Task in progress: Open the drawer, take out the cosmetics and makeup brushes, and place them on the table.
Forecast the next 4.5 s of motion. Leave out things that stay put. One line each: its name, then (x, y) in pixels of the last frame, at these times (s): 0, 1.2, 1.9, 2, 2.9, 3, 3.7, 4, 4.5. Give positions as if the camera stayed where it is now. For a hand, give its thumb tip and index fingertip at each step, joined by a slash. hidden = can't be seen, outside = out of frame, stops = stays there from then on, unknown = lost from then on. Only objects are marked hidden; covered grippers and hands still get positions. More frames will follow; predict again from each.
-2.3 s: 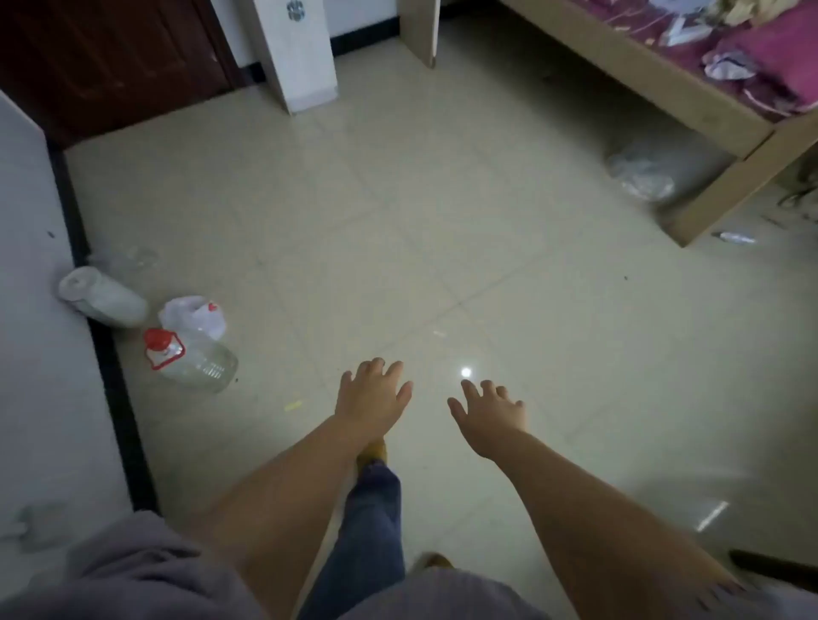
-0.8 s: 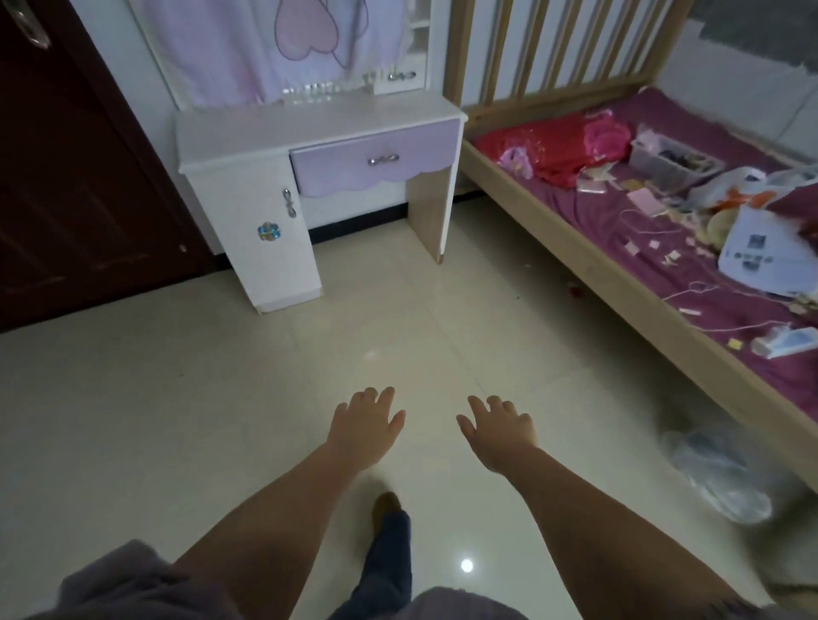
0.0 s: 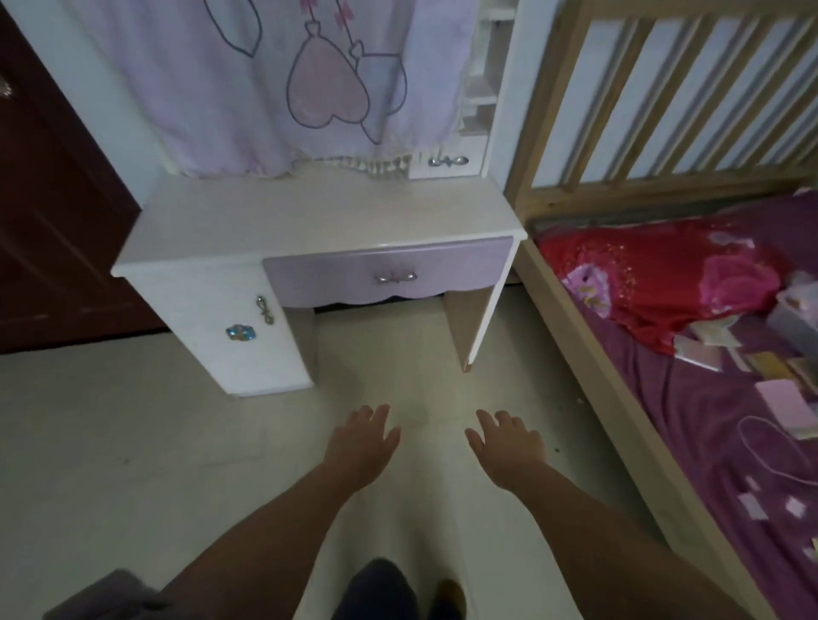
dusty pink lip gloss: hidden hidden (459, 282) (459, 282) (459, 282) (459, 282) (463, 284) (453, 227) (444, 206)
slim pale pink lip tube: hidden hidden (465, 278) (465, 278) (465, 278) (465, 278) (470, 286) (471, 227) (452, 211)
left hand: (398, 425)/(386, 403) (380, 284)/(385, 284) (385, 311)/(389, 312) (387, 311)/(392, 313) (455, 261)/(458, 268) (452, 274)/(453, 277) (465, 281)/(462, 279) (451, 217)/(452, 215) (440, 191)/(438, 194)
right hand: (469, 427)/(479, 411) (414, 284)/(406, 284) (414, 312)/(411, 309) (415, 316)/(412, 314) (480, 269)/(470, 273) (472, 276)/(461, 272) (467, 277)/(466, 276) (467, 213)/(469, 210) (446, 193)/(446, 195)

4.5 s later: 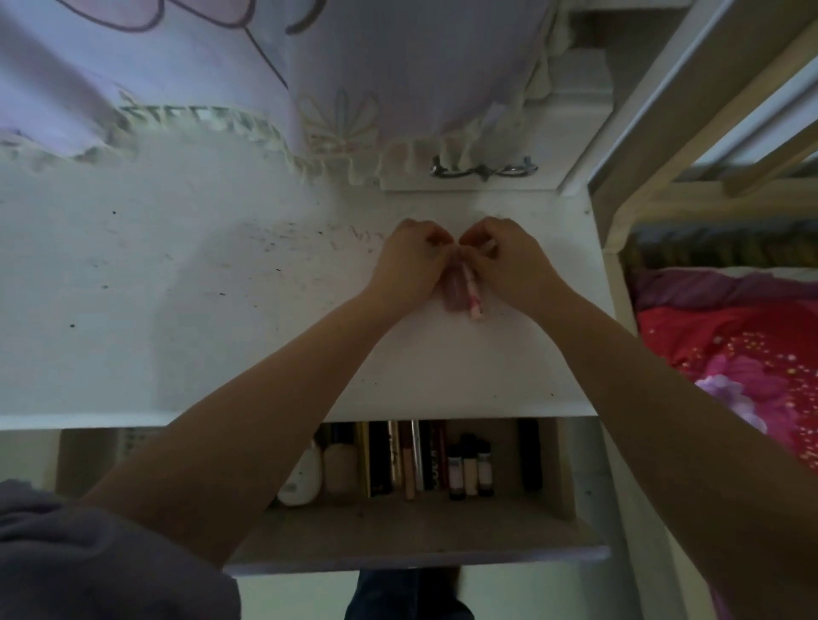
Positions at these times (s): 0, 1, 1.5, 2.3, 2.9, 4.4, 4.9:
slim pale pink lip tube: (472, 289) (461, 273) stops
small white tube with black ends: (456, 472) (455, 473) (490, 455) (467, 293) (478, 286) stops
beige concealer tube with black cap: (470, 467) (471, 474) (515, 463) (486, 285) (496, 276) stops
small white tube with black ends: (484, 469) (484, 469) (484, 469) (484, 469) hidden (527, 292) (522, 290)
navy lipstick case: (530, 455) (530, 455) (530, 455) (530, 455) hidden (555, 280) (559, 284)
left hand: (450, 244)/(446, 239) (445, 463)/(450, 431) (489, 438)/(499, 422) (471, 259)/(462, 247) (466, 462)/(467, 444) (551, 261)/(541, 255) (427, 448)/(433, 447)
right hand: (465, 246)/(465, 244) (473, 446)/(466, 430) (510, 442)/(503, 431) (494, 258)/(493, 243) (530, 457)/(525, 456) (565, 255)/(558, 247) (549, 389)/(531, 386)

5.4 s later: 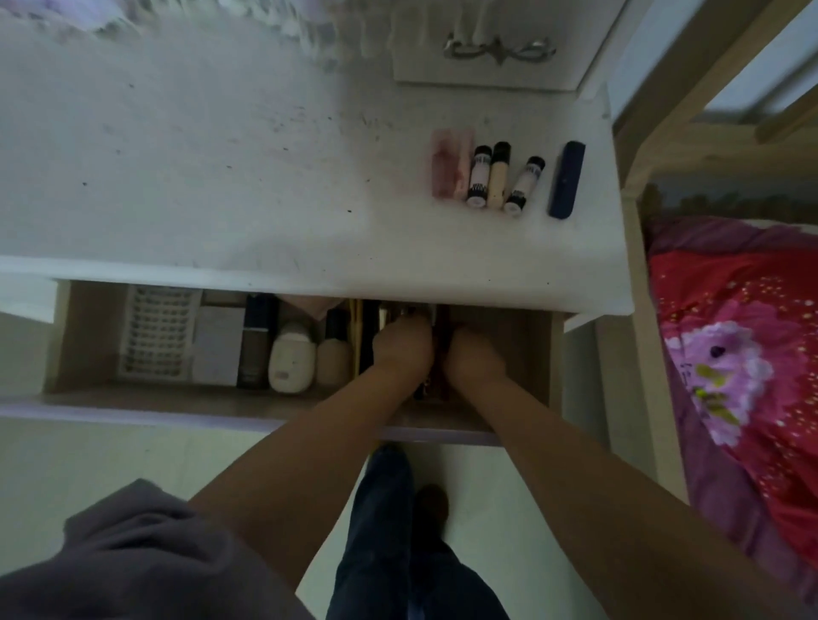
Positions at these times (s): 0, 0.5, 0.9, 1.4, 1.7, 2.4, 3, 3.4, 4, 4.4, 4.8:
dark red makeup pen with white cap: (418, 351) (406, 348) (387, 185) (416, 187) (421, 177) stops
red makeup pencil: (442, 358) (507, 381) (421, 177) (429, 176) (434, 166) stops
silver makeup pen: (409, 356) (409, 356) (409, 356) (409, 356) (409, 356) (415, 348) (366, 175) (378, 164) stops
black eyeliner pen: (418, 354) (418, 354) (418, 354) (418, 354) (418, 354) (461, 347) (397, 187) (397, 178) stops
gold mascara tube: (385, 344) (385, 344) (385, 344) (385, 344) (385, 344) (385, 344) (385, 344) (385, 344) (400, 337) (326, 251) (342, 179)
peach concealer wand: (401, 361) (401, 361) (401, 361) (401, 361) (401, 361) (401, 361) (401, 361) (401, 361) (401, 304) (401, 254) (384, 173)
left hand: (419, 329)/(415, 338) (408, 346)/(404, 349) (392, 148)/(374, 168) (406, 157)/(393, 188) (389, 352)/(391, 367) (421, 346)/(411, 352) (379, 163)/(360, 183) (377, 186)/(368, 215) (388, 340)/(387, 348) (333, 238)/(321, 253) (346, 149)/(328, 174)
right hand: (448, 342)/(448, 342) (486, 371)/(501, 373) (405, 145)/(425, 164) (417, 134)/(431, 147) (437, 359)/(439, 369) (455, 350)/(463, 344) (391, 168)/(404, 152) (391, 206)/(392, 216) (423, 351)/(427, 351) (380, 242)/(398, 250) (371, 143)/(381, 141)

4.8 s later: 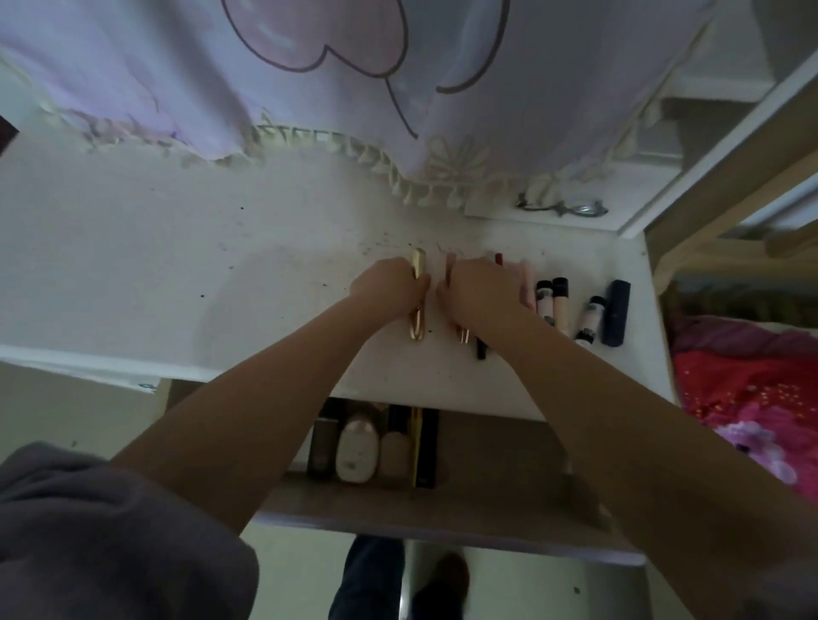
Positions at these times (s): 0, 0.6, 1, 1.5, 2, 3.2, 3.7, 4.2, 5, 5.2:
gold mascara tube: (417, 294) (448, 288) stops
black makeup pencil: (428, 449) (428, 449) (435, 443) (444, 435) (382, 307) (427, 288) stops
long black pencil with clear cap: (435, 449) (435, 449) (457, 444) (504, 469) (441, 310) (434, 290) stops
slim black makeup pencil: hidden hidden hidden hidden (418, 455) (434, 443) (486, 474) (493, 410) (533, 424) (478, 357)
yellow makeup brush with dark bristles: hidden hidden hidden hidden (411, 451) (417, 447) (423, 456) (466, 443) (484, 485) (407, 442)
left hand: (424, 272)/(406, 291) (411, 453)/(410, 459) (422, 429)/(421, 433) (445, 453)/(429, 457) (390, 303)/(377, 321) (413, 418)/(410, 423) (419, 447)/(414, 454) (441, 447)/(439, 447) (477, 464)/(483, 483) (404, 409)/(407, 444)
right hand: (447, 271)/(452, 265) (445, 450)/(447, 452) (449, 422)/(447, 424) (485, 457)/(499, 458) (434, 303)/(445, 321) (438, 419)/(437, 422) (471, 465)/(475, 457) (482, 383)/(487, 384) (520, 397)/(526, 400) (469, 330)/(470, 330)

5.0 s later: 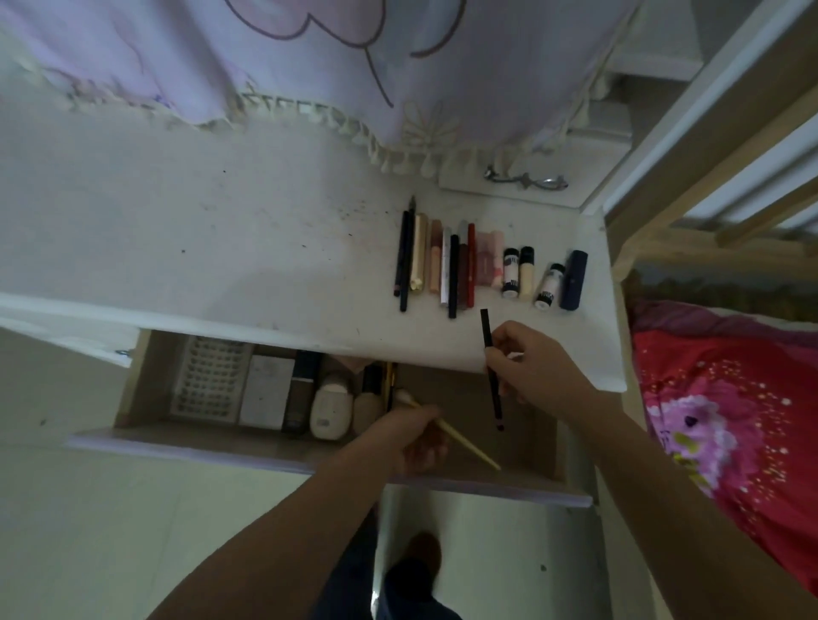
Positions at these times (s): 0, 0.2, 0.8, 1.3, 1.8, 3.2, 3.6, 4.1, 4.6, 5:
slim black makeup pencil: (492, 369) (443, 308) (394, 253) stops
yellow makeup brush with dark bristles: (447, 430) (374, 374) (376, 247) stops
beige foundation bottle with round black cap: (368, 401) (368, 401) (368, 401) (368, 401) (368, 401) (368, 401) (369, 404) (371, 408) (278, 181) (345, 138)
thin yellow makeup brush: hidden hidden hidden hidden hidden hidden hidden (423, 413) (336, 263) (332, 261)
left hand: (443, 416)/(447, 430) (373, 351)/(374, 380) (380, 237)/(359, 254) (373, 394)/(374, 398) (395, 374)/(394, 370) (339, 315)/(327, 326) (381, 368)/(373, 347) (377, 402)/(378, 382) (276, 169)/(280, 141) (349, 122)/(353, 112)
right hand: (482, 347)/(486, 348) (436, 283)/(437, 284) (395, 216)/(401, 209) (398, 395)/(399, 408) (424, 376)/(428, 366) (348, 307)/(351, 312) (387, 382)/(389, 390) (414, 410)/(423, 406) (323, 237)/(329, 226) (335, 227)/(340, 224)

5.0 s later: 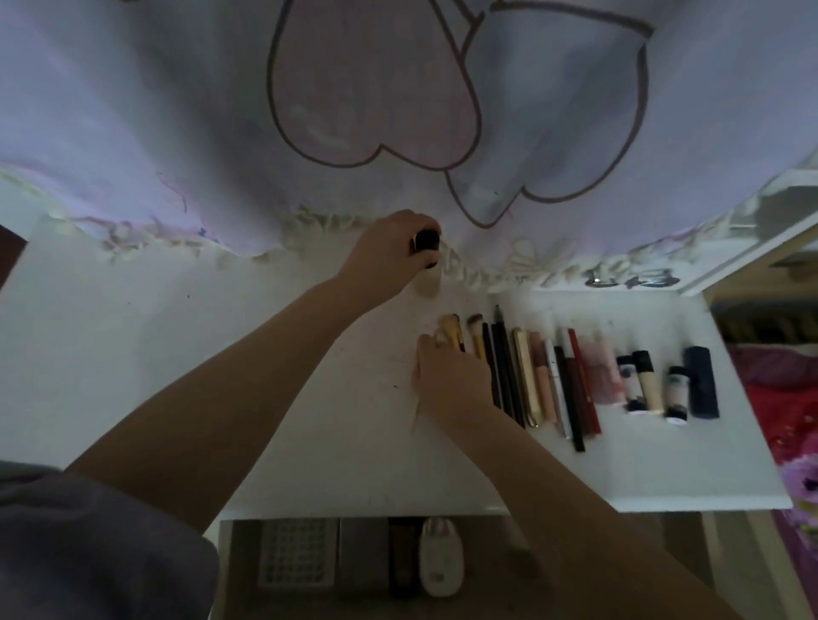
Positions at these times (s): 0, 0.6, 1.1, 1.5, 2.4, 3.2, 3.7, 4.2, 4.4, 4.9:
thin yellow makeup brush: (418, 386) (434, 381) stops
dark square foundation bottle: (405, 557) (405, 557) (402, 544) (405, 552) (326, 233) (342, 229) stops
rounded white cosmetic bottle: (441, 557) (441, 557) (438, 551) (444, 562) (371, 250) (380, 238) stops
silver rectangular compact: (364, 554) (364, 554) (364, 554) (364, 554) (364, 554) (364, 554) (358, 541) (363, 586) (352, 457) (384, 365)
pale pink makeup palette: (460, 509) (460, 509) (460, 509) (460, 509) (460, 509) (460, 509) (442, 490) (464, 573) (443, 381) (384, 296)
left hand: (435, 251)/(435, 236) (397, 501)/(405, 494) (410, 507)/(406, 476) (420, 544)/(416, 511) (333, 236)/(316, 220) (359, 580)/(364, 568) (372, 528)/(371, 488) (341, 555)/(344, 549) (315, 429)/(323, 429) (343, 345)/(344, 352)
right hand: (423, 355)/(424, 347) (465, 566)/(456, 555) (437, 530)/(432, 507) (446, 560)/(444, 520) (386, 259)/(391, 238) (461, 569)/(446, 555) (431, 481)/(447, 445) (481, 573)/(481, 587) (448, 396)/(440, 374) (413, 300)/(409, 286)

